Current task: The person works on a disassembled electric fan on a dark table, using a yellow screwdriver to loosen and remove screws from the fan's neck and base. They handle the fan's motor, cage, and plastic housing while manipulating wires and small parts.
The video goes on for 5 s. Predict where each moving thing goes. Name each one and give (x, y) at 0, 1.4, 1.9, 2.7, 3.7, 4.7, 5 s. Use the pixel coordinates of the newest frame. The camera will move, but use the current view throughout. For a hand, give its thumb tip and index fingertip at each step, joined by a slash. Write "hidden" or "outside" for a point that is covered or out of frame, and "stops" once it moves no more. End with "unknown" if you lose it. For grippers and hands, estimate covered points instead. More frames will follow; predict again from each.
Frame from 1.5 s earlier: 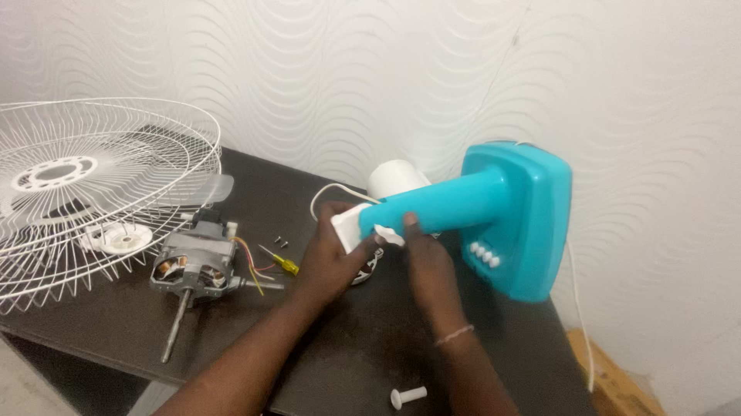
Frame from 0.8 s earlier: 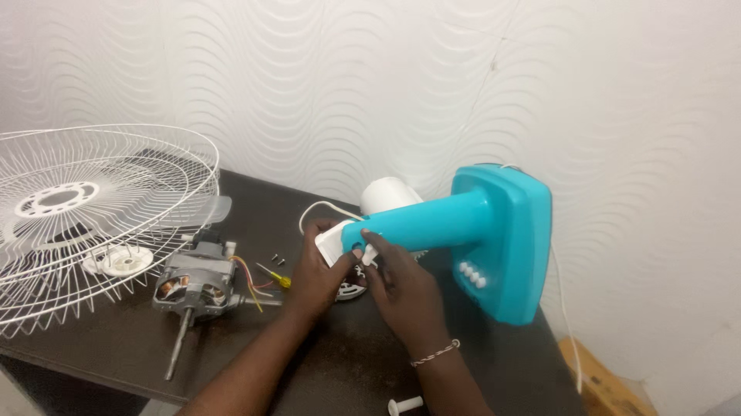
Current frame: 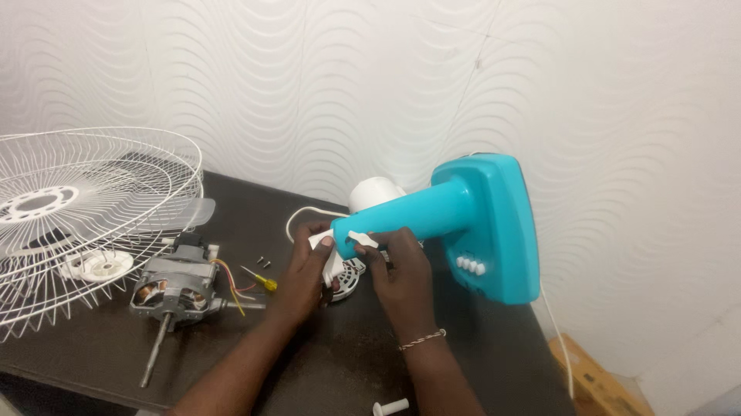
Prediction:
right hand: (359, 246)/(371, 239) (354, 254)/(368, 247) (351, 251)/(365, 244) (358, 258)/(377, 237) (343, 270)/(344, 264) (336, 261)/(349, 256) (335, 260)/(345, 251)

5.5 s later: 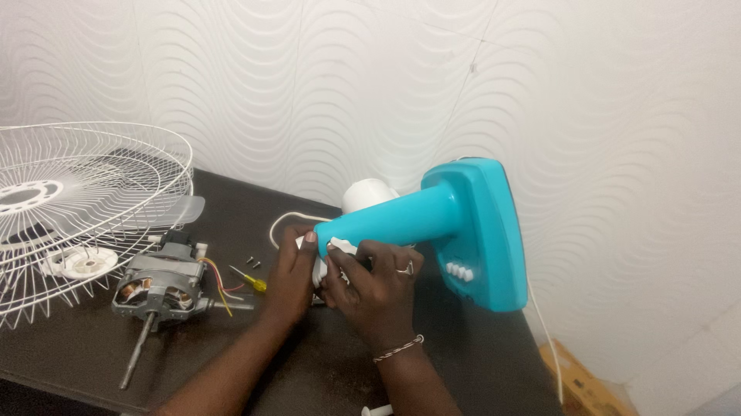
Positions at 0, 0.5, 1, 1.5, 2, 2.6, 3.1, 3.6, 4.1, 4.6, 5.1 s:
teal fan stand with base: (446, 217) (446, 218) (449, 222) (445, 220) (447, 216) (456, 214) (460, 216) (461, 216) (472, 233) (468, 233) (469, 258)
white plastic neck bracket: (306, 246) (306, 245) (309, 250) (309, 256) (337, 265) (351, 269) (357, 270) (356, 270) (365, 284) (373, 286) (376, 306)
white wing knob bolt: (343, 245) (344, 247) (344, 250) (348, 259) (373, 277) (384, 280) (391, 282) (384, 282) (384, 295) (385, 299) hidden
left hand: (305, 233)/(316, 236) (327, 244)/(319, 229) (331, 251)/(317, 235) (336, 257)/(318, 237) (357, 277)/(331, 250) (370, 284)/(350, 250) (371, 290)/(353, 254) (368, 291)/(349, 256) (369, 301)/(359, 270) (358, 297)/(361, 272) (362, 308)/(368, 286)
right hand: (329, 265)/(333, 250) (333, 265)/(339, 256) (347, 263)/(356, 261) (391, 238)/(408, 241) (418, 239)/(402, 267) (390, 291)/(382, 299) (377, 288)/(392, 283) (388, 290)/(391, 288) (382, 297)/(393, 298) (384, 300)/(375, 307) (408, 291)/(397, 309)

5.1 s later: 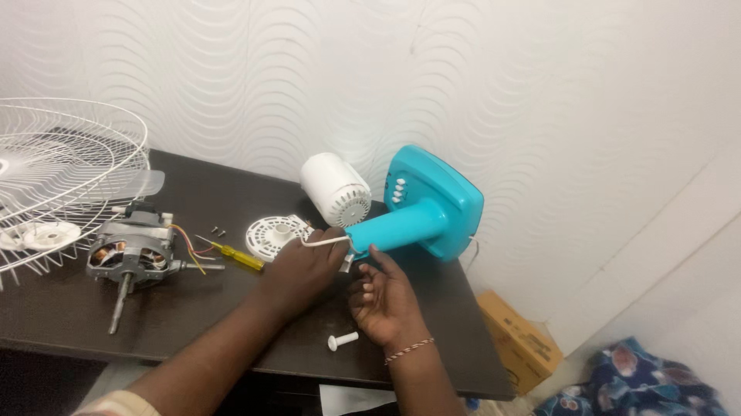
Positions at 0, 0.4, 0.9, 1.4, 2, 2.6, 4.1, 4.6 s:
yellow screwdriver: (236, 254) (236, 254) (236, 254) (236, 254) (213, 250) hidden (217, 266) (217, 266)
white plastic pin with round head: (343, 340) (343, 340) (349, 335) (349, 324) stops
left hand: (335, 264)/(340, 244) (335, 267)/(346, 241) (342, 275)/(349, 254) (325, 307)/(339, 263) (264, 282)/(258, 278) (253, 280)/(248, 268) (360, 247)/(357, 241) (356, 240)/(352, 243)

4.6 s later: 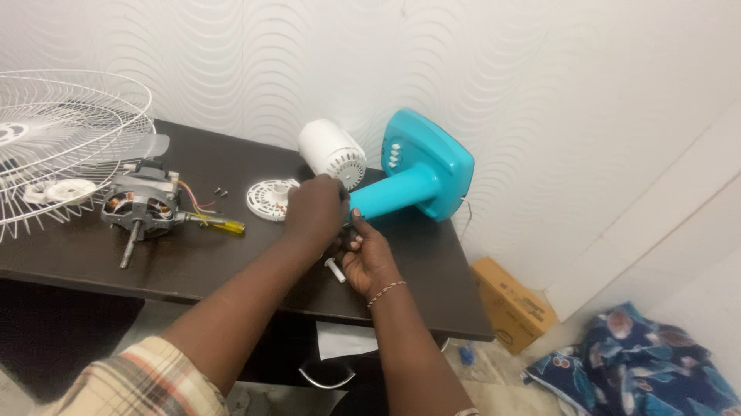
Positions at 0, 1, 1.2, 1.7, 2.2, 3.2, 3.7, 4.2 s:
left hand: (345, 199)/(342, 203) (346, 202)/(341, 177) (344, 205)/(333, 195) (344, 206)/(337, 198) (347, 210)/(345, 195) (346, 205)/(335, 184) (339, 205)/(332, 190) (325, 191)/(330, 199)

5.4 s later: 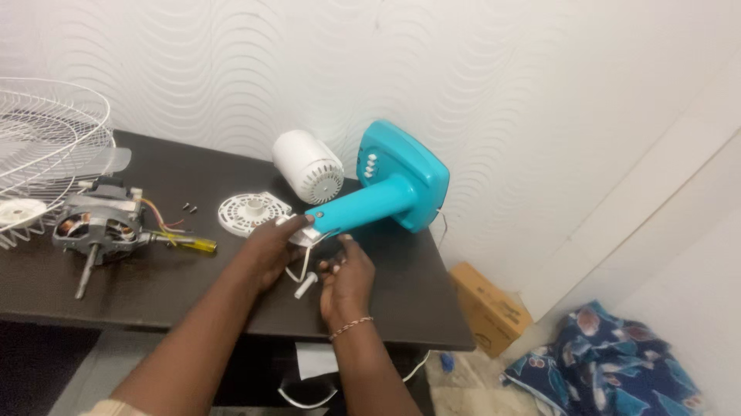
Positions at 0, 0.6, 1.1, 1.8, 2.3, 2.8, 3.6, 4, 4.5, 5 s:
small metal nut: (318, 215) (314, 218) hidden hidden hidden hidden (292, 228) (282, 230) (243, 227) (243, 227)
left hand: (309, 217)/(310, 220) (309, 221)/(312, 227) (308, 225)/(306, 228) (309, 225)/(301, 223) (306, 225)/(299, 225) (308, 224)/(303, 224) (307, 225)/(303, 226) (307, 226)/(306, 227) (307, 227)/(304, 234) (303, 221)/(311, 229)
right hand: (346, 233)/(337, 236) (328, 229)/(336, 217) (315, 239)/(320, 223) (314, 239)/(316, 226) (315, 240)/(319, 225) (313, 242)/(316, 219) (325, 253)/(329, 213) (322, 254)/(325, 210) (321, 261)/(334, 210) (323, 256)/(324, 207)

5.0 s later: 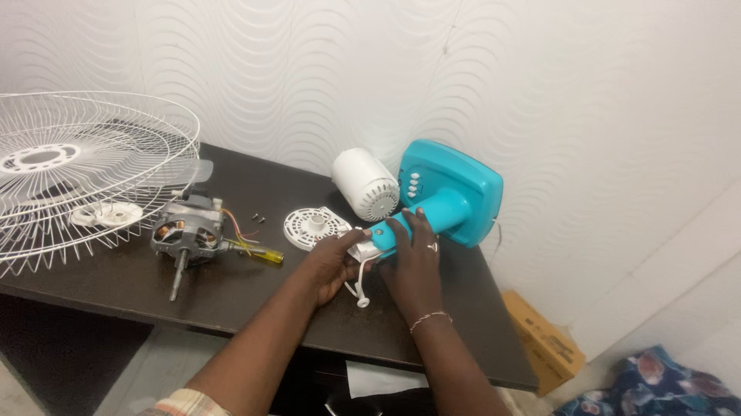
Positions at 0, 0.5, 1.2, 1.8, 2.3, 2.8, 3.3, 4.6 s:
teal fan stand with base: (442, 206) (436, 193) (422, 171) (422, 169) (423, 174) (433, 179) (431, 177) (423, 174)
white plastic neck bracket: (362, 248) (362, 241) (352, 232) (351, 233) (346, 231) (348, 226) stops
white wing knob bolt: hidden (383, 247) (381, 235) (382, 235) (382, 233) (385, 229) (379, 226) (381, 222)
left hand: (367, 232)/(371, 240) (362, 223)/(366, 234) (340, 216)/(351, 223) (373, 235)/(356, 209) (369, 231)/(350, 220) (368, 229)/(351, 219) (362, 226)/(345, 223) (362, 224)/(328, 220)
right hand: (382, 267)/(389, 220) (382, 254)/(381, 209) (382, 243)/(362, 204) (380, 232)/(362, 194) (370, 249)/(387, 207) (382, 234)/(392, 226) (381, 233)/(380, 218) (291, 247)/(298, 237)

